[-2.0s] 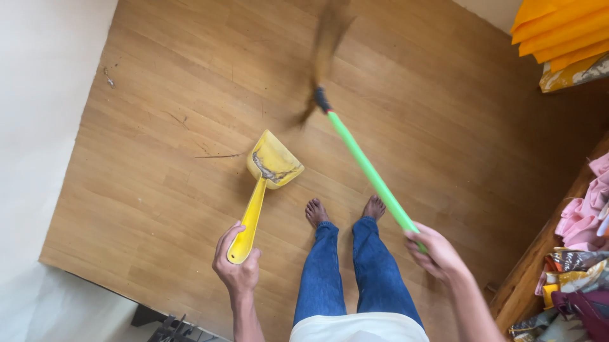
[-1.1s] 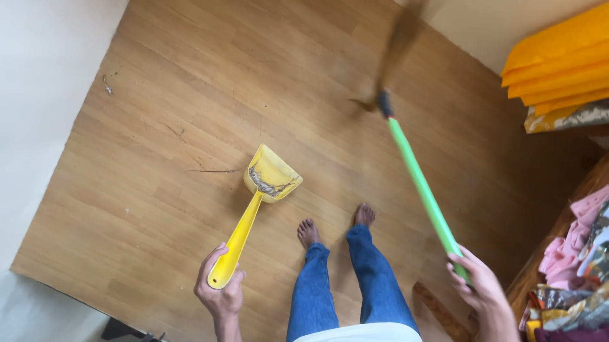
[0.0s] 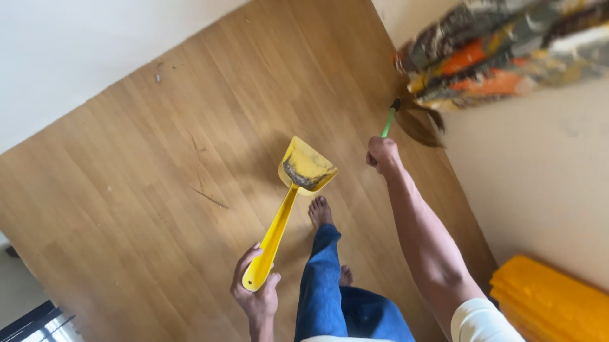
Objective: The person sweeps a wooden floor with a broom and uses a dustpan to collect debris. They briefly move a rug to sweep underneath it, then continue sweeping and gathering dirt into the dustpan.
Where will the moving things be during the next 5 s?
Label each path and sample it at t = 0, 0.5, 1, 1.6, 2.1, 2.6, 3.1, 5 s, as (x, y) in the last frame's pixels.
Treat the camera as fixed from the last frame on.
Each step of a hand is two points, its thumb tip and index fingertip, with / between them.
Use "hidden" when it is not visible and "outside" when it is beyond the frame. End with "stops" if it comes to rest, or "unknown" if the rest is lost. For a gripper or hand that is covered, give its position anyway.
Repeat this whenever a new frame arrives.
green-handled grass broom: (391, 116) (362, 23) (324, 10) (299, 14) (318, 2) (263, 60) (398, 127) (336, 295)
yellow long-handled dustpan: (288, 200) (251, 158) (252, 163) (283, 146) (278, 169) (251, 205) (256, 242) outside
left hand: (277, 270)/(260, 252) (254, 232)/(233, 216) (270, 241)/(248, 224) (303, 208)/(283, 205) (303, 235)/(283, 235) (284, 266)/(263, 268) (275, 313)/(254, 309) outside
right hand: (377, 147)/(372, 146) (395, 115)/(395, 108) (395, 59)/(388, 52) (351, 63)/(347, 65) (402, 60)/(397, 52) (330, 91)/(330, 88) (443, 194)/(440, 190) (453, 317)/(440, 296)

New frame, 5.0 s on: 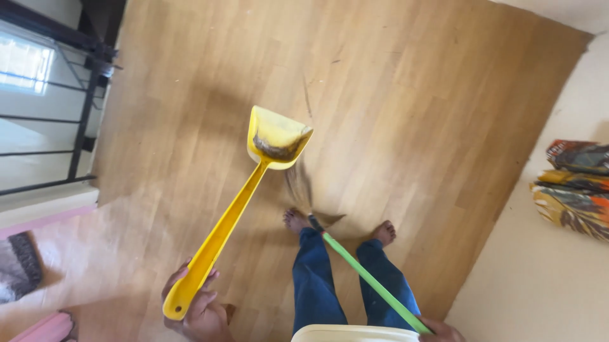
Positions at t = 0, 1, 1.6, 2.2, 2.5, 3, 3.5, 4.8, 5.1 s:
green-handled grass broom: (336, 246) (287, 145) (321, 8) (378, 124) (373, 163) (363, 58) (398, 96) outside outside
yellow long-handled dustpan: (251, 184) (195, 207) (187, 132) (256, 22) (280, 17) (273, 15) outside outside outside
left hand: (208, 288)/(187, 272) (152, 263)/(165, 273) (149, 192)/(136, 186) (207, 71)/(191, 47) (220, 39)/(217, 17) (208, 31)/(205, 5) (223, 6)/outside outside outside
right hand: (421, 335)/(417, 316) (358, 176)/(358, 170) (383, 70)/(382, 59) (381, 241)/(396, 227) (330, 244)/(341, 244) (312, 145)/(315, 151) (362, 136)/(362, 135) (394, 16)/(394, 30) (366, 26)/(365, 30)

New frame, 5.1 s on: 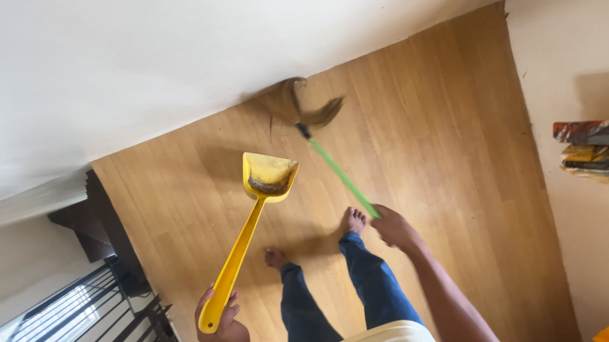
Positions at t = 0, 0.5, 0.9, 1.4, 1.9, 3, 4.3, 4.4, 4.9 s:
green-handled grass broom: (318, 148) (392, 186) (278, 194) (413, 166) (517, 37) (493, 85) (453, 162) (494, 179) (516, 211)
yellow long-handled dustpan: (253, 219) (191, 254) (186, 263) (238, 224) (310, 145) (348, 135) (334, 184) (338, 183) (418, 201)
left hand: (240, 305)/(213, 291) (169, 336)/(150, 321) outside/(143, 333) (214, 296)/(194, 277) (260, 200)/(266, 201) (317, 207)/(306, 181) (266, 238)/(266, 215) (267, 215)/(266, 204) (349, 256)/(356, 224)
right hand: (377, 224)/(368, 208) (397, 257)/(397, 255) (291, 278)/(294, 277) (460, 300)/(461, 301) (478, 82)/(476, 89) (498, 179)/(501, 166) (465, 278)/(463, 260) (501, 314)/(501, 294) (485, 263)/(480, 260)

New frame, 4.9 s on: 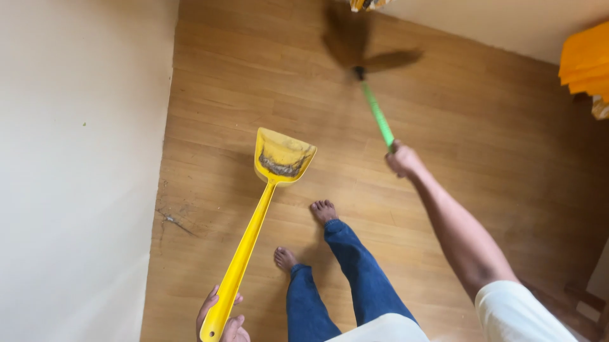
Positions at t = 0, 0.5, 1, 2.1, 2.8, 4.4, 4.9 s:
green-handled grass broom: (366, 90) (368, 146) (342, 191) (355, 300) outside outside (321, 341)
yellow long-handled dustpan: (262, 207) (242, 259) (242, 288) outside outside outside outside
left hand: (241, 320)/(217, 298) outside outside outside outside outside outside
right hand: (392, 155)/(391, 152) (418, 244)/(422, 224) (367, 268)/(370, 250) outside outside outside outside

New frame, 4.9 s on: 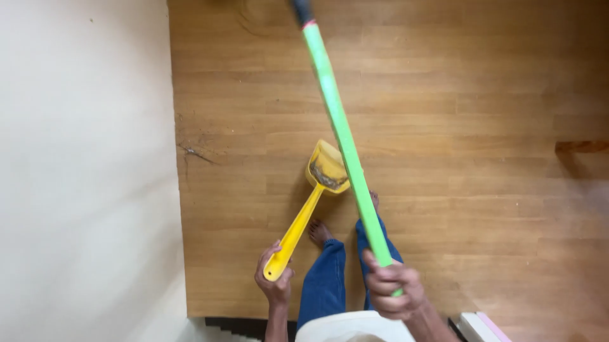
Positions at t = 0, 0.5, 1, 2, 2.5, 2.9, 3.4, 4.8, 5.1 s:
green-handled grass broom: (333, 105) (516, 116) (564, 123) (422, 76) (373, 29) outside outside (228, 98) (211, 49)
yellow long-handled dustpan: (312, 200) (371, 172) (448, 142) (406, 136) (341, 123) (337, 76) (338, 71) (247, 247) (234, 274)
left hand: (292, 270)/(283, 252) (338, 244)/(328, 219) (419, 201)/(407, 178) (389, 208)/(382, 186) (333, 198)/(319, 177) (340, 144)/(324, 124) (354, 127)/(334, 115) (290, 292)/(272, 297) (275, 316)/(261, 328)
right hand: (374, 266)/(376, 262) (532, 249)/(533, 255) (552, 185)/(553, 187) (452, 146)/(449, 149) (471, 110)/(461, 112) outside (406, 10)/(406, 23) (324, 82)/(327, 78) (283, 48)/(296, 51)

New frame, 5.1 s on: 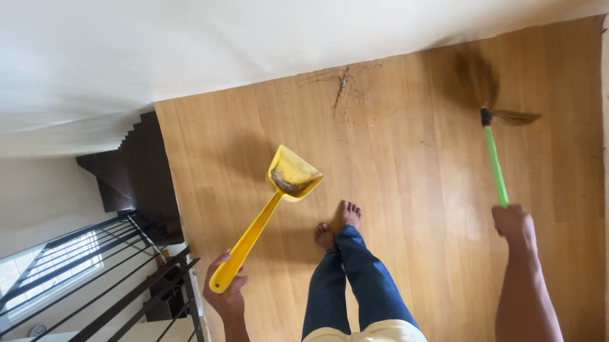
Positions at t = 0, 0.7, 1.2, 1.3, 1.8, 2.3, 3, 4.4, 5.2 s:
green-handled grass broom: (489, 135) (304, 140) (386, 156) (410, 155) (373, 162) (269, 164) (274, 159) (179, 167) (144, 183)
yellow long-handled dustpan: (270, 207) (171, 210) (121, 196) (126, 190) (162, 185) (134, 185) (50, 170) (24, 173) (18, 170)
left hand: (244, 268)/(228, 257) (144, 266)/(128, 261) (82, 256)/(70, 249) (83, 252)/(71, 246) (115, 236)/(102, 232) (85, 230)/(71, 223) (10, 209)/(1, 200) (10, 192)/outside (2, 181)/outside
right hand: (502, 215)/(496, 224) (349, 209)/(353, 212) (406, 267)/(407, 276) (421, 251)/(421, 257) (374, 229)/(370, 221) (292, 259)/(293, 262) (268, 219)/(266, 221) (192, 231)/(200, 233) (175, 260)/(178, 257)

